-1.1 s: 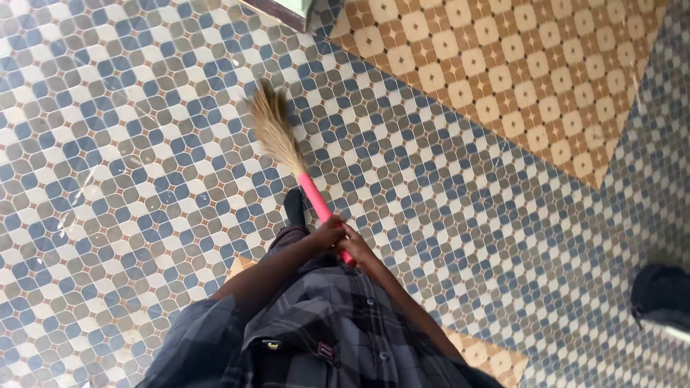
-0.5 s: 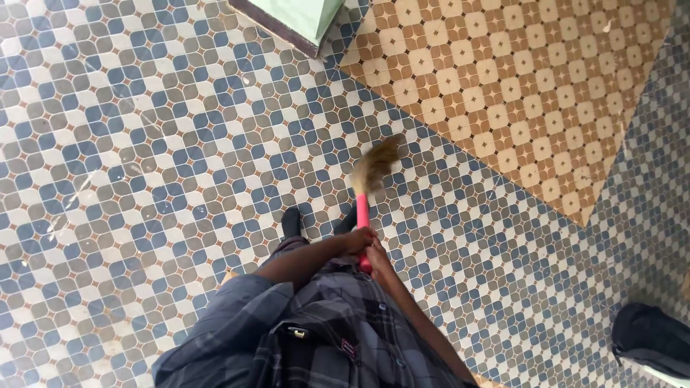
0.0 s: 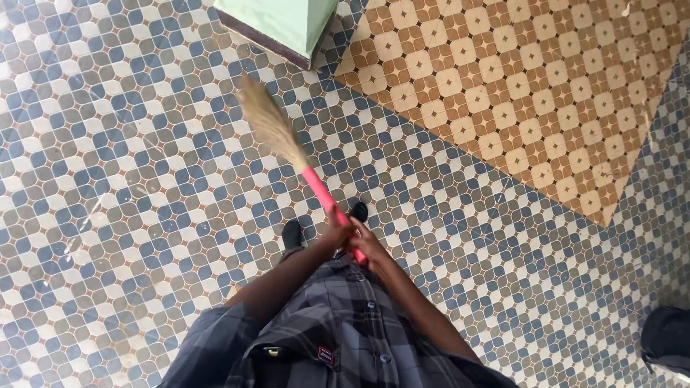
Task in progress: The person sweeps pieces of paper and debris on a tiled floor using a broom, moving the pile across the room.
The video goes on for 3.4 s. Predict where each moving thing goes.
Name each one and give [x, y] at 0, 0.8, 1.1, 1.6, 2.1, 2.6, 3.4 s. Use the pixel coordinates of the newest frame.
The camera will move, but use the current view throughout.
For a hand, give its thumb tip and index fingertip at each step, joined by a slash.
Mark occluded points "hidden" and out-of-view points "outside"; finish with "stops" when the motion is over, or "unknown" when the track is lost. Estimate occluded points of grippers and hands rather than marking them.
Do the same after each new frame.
grass broom with pink handle: [306, 169] [381, 138] [414, 119] [440, 154] [427, 78] [426, 119] [319, 155]
left hand: [353, 227]/[334, 205] [396, 182]/[388, 169] [424, 190]/[419, 171] [437, 217]/[456, 212] [438, 164]/[448, 151] [443, 171]/[440, 168] [384, 176]/[375, 169]
right hand: [350, 242]/[352, 219] [382, 190]/[382, 178] [417, 198]/[419, 178] [435, 199]/[436, 186] [433, 152]/[438, 137] [423, 168]/[420, 161] [387, 196]/[374, 174]

